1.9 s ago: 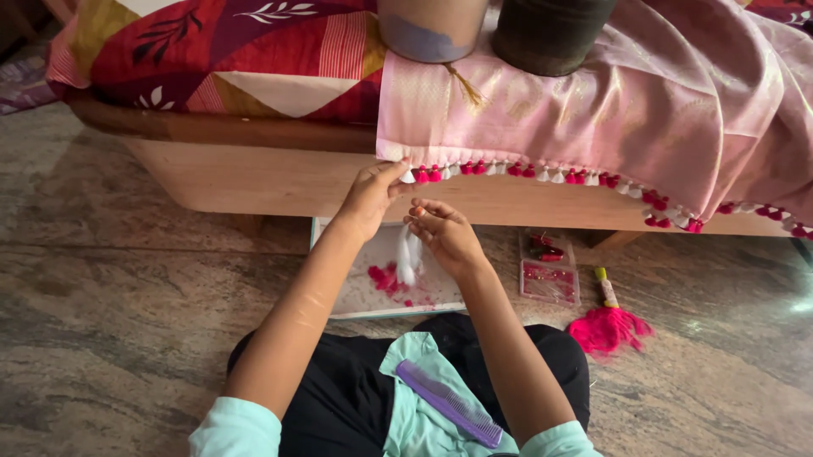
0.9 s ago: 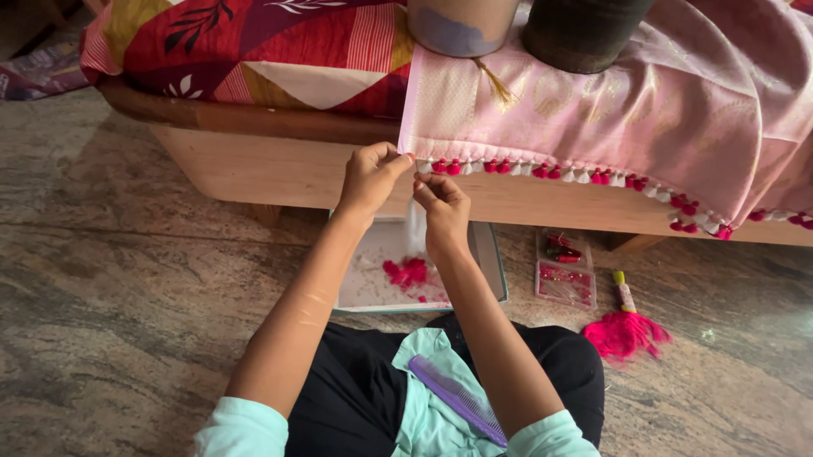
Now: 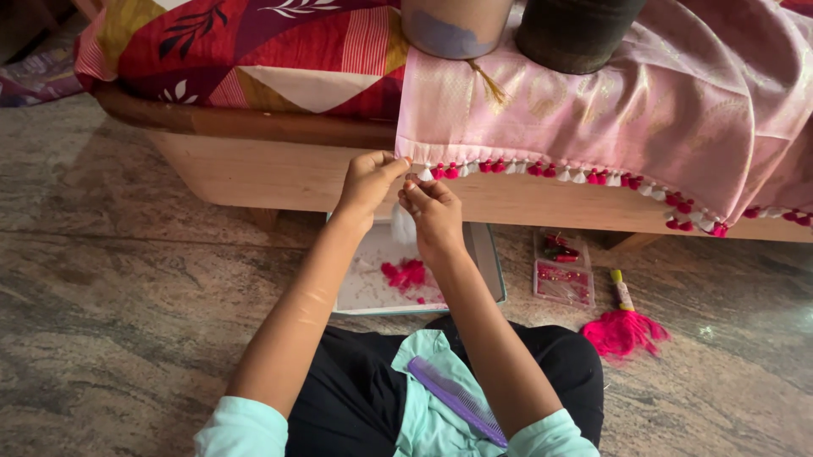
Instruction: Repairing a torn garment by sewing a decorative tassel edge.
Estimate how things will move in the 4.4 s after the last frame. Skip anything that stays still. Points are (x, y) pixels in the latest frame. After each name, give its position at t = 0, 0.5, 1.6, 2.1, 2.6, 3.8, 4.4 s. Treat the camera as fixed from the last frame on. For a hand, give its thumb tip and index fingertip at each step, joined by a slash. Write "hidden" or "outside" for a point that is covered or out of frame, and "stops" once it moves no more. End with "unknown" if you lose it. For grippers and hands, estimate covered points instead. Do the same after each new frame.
white thread bundle with needle: (403, 223) (401, 237) (389, 221) (401, 216) (401, 226) (384, 212) (389, 215)
left hand: (405, 161)/(407, 170) (393, 155)/(397, 156) (379, 150)/(390, 158) (388, 158)/(391, 162) (388, 157)/(391, 164) (402, 133)/(409, 150) (405, 133)/(413, 142)
right hand: (411, 184)/(410, 180) (403, 190)/(404, 184) (396, 171)/(396, 166) (400, 181)/(400, 176) (403, 184)/(404, 179) (406, 169)/(410, 155) (430, 157)/(418, 157)

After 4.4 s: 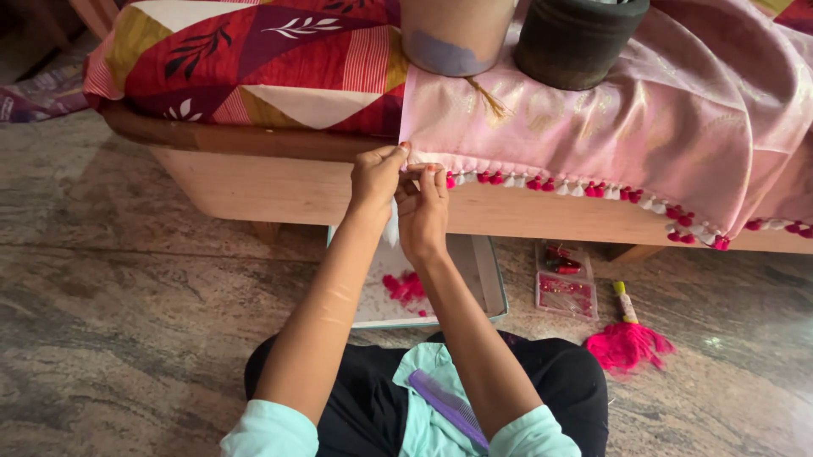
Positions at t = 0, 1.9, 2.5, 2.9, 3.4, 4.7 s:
white thread bundle with needle: (393, 226) (356, 347) stops
pink saree with tassels: (617, 129) (575, 130) (585, 117) stops
left hand: (405, 143)/(414, 152) (387, 154)/(382, 157) (388, 127)/(383, 128) (388, 130)/(376, 120) (385, 130)/(374, 122) (389, 132)/(385, 131)

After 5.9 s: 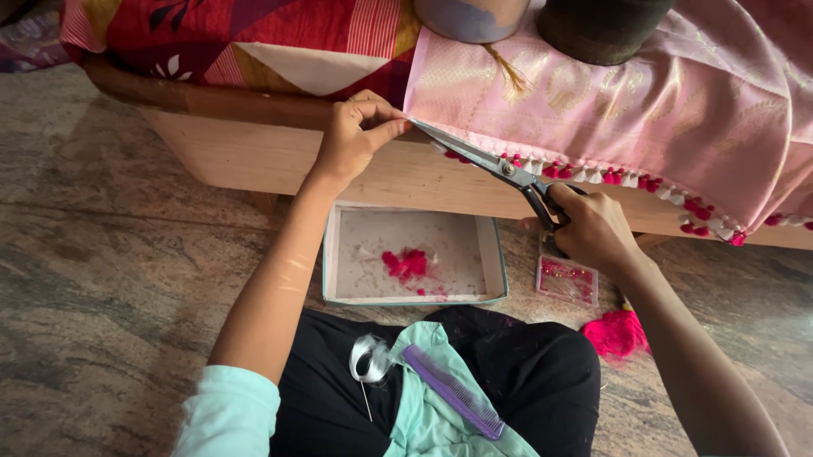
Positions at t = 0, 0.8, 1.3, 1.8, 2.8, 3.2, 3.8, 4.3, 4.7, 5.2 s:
black-handled scissors: (506, 169) (509, 171) (507, 169) (506, 169) (506, 171) (504, 174) (499, 176) (497, 177) (534, 226) (459, 444)
pink saree with tassels: (622, 114) (625, 116) (625, 114) (623, 114) (624, 116) (622, 117) (618, 118) (617, 118) (624, 117) (606, 123)
left hand: (407, 125)/(405, 126) (407, 127)/(405, 126) (408, 122)/(406, 123) (410, 123)/(408, 124) (410, 124)/(408, 126) (410, 127)/(406, 129) (405, 132)/(400, 135) (404, 134)/(399, 137) (401, 160)/(397, 128) (402, 151)/(401, 152)
right hand: (529, 223)/(555, 209) (530, 222)/(559, 212) (525, 220)/(553, 212) (543, 223)/(555, 209) (526, 224)/(554, 214) (523, 225)/(554, 217) (523, 227)/(544, 214) (538, 226)/(541, 211) (527, 280)/(551, 269) outside

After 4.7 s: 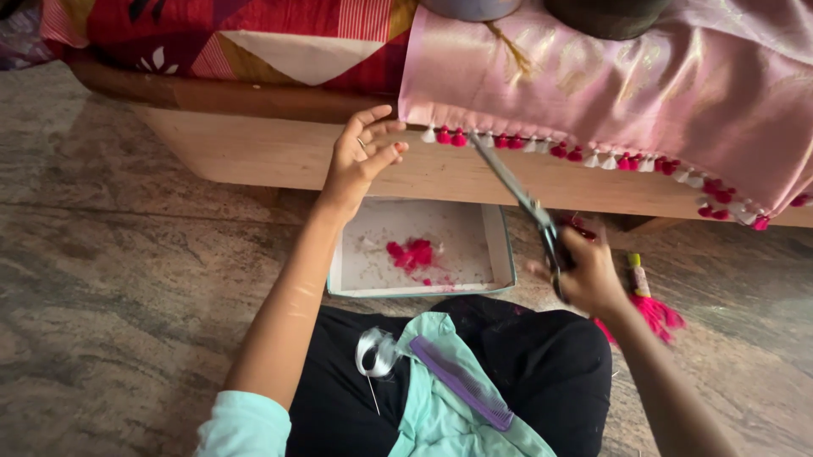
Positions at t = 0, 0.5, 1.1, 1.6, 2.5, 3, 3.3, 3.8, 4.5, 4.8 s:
white thread bundle with needle: (376, 353) (376, 353) (376, 353) (376, 353) (370, 350) (417, 232) (408, 238) (395, 223) (405, 180) (421, 211)
black-handled scissors: (535, 212) (461, 431) (439, 453) (433, 450) hidden hidden hidden hidden hidden hidden
pink saree with tassels: (629, 96) (610, 103) (599, 106) (612, 100) (641, 108) (652, 116) (647, 118) (639, 120) (644, 116) (650, 117)
left hand: (397, 146)/(392, 114) (397, 137)/(396, 138) (394, 148)/(389, 155) (397, 147)/(391, 154) (399, 148)/(401, 152) (399, 156)/(404, 158) (397, 157)/(404, 159) (397, 155)/(404, 159) (418, 172)/(419, 147) (419, 160)/(429, 158)
right hand: (528, 268)/(553, 255) outside/(502, 450) outside/(473, 454) (390, 431)/(386, 424) (392, 360)/(382, 356) (417, 185)/(417, 180) (413, 181)/(413, 176) (410, 177)/(410, 171) (436, 167)/(433, 160) (438, 131)/(436, 124)

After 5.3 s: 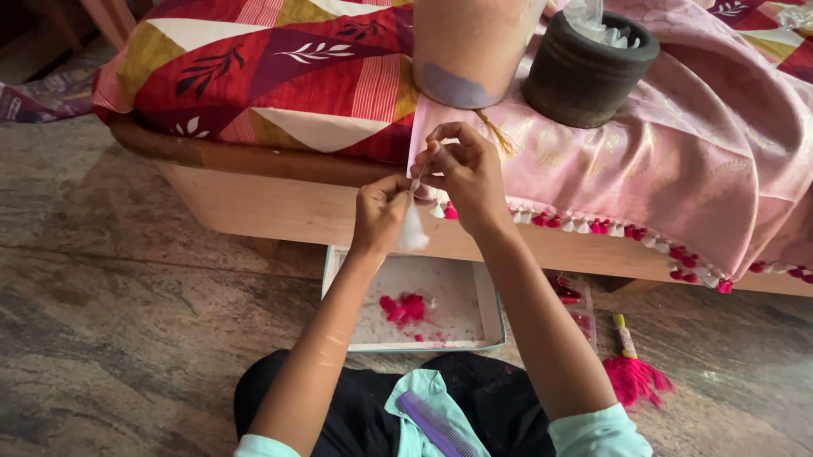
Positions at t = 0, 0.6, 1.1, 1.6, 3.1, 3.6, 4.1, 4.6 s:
white thread bundle with needle: (412, 223) (426, 148) (423, 144) (406, 239) (406, 210) stops
purple comb: (438, 425) (438, 425) (438, 425) (438, 425) (438, 425) (448, 415) (502, 262) (497, 231)
pink saree with tassels: (620, 168) (622, 157) (615, 148) (611, 157) (613, 144) (617, 149) stops
left hand: (409, 192)/(423, 192) (398, 188)/(422, 189) (405, 192)/(399, 163) (404, 190)/(395, 187) (406, 180)/(413, 184) (407, 185)/(418, 187) (407, 175)/(415, 179) (404, 178)/(412, 183)
right hand: (431, 145)/(430, 142) (473, 43)/(472, 42) (480, 43)/(479, 45) (420, 277)/(415, 275) (411, 213)/(404, 209) (432, 418)/(433, 394) (464, 249)/(447, 233) (452, 213)/(436, 203)

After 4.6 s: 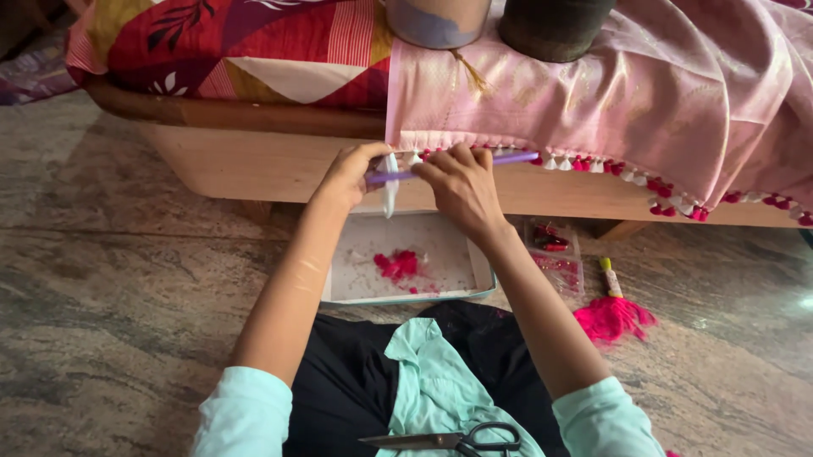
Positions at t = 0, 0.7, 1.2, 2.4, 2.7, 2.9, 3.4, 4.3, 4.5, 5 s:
white thread bundle with needle: (390, 184) (391, 186) (387, 184) (394, 197) (394, 184) (392, 188) (392, 189) (402, 222) (404, 220) (393, 219)
purple comb: (452, 166) (463, 148) (460, 226) (476, 200) (454, 239) (454, 349) (451, 389) stops
pink saree with tassels: (600, 104) (602, 105) (601, 109) (605, 110) (604, 111) (619, 127) stops
left hand: (385, 147)/(394, 152) (384, 148)/(392, 153) (387, 153)/(394, 160) (396, 155)/(400, 168) (395, 157)/(403, 170) (396, 167)/(404, 176) (398, 179)/(397, 184) (407, 186)/(416, 195) (407, 192)/(415, 196) (397, 192)/(401, 196)
right hand: (433, 177)/(416, 167) (439, 161)/(422, 149) (443, 197)/(434, 188) (431, 178)/(430, 190) (438, 213)/(432, 208) (441, 322)/(432, 322) (403, 174)/(392, 177) (402, 205)/(387, 208) (415, 217)/(403, 214) (532, 130)/(539, 115)

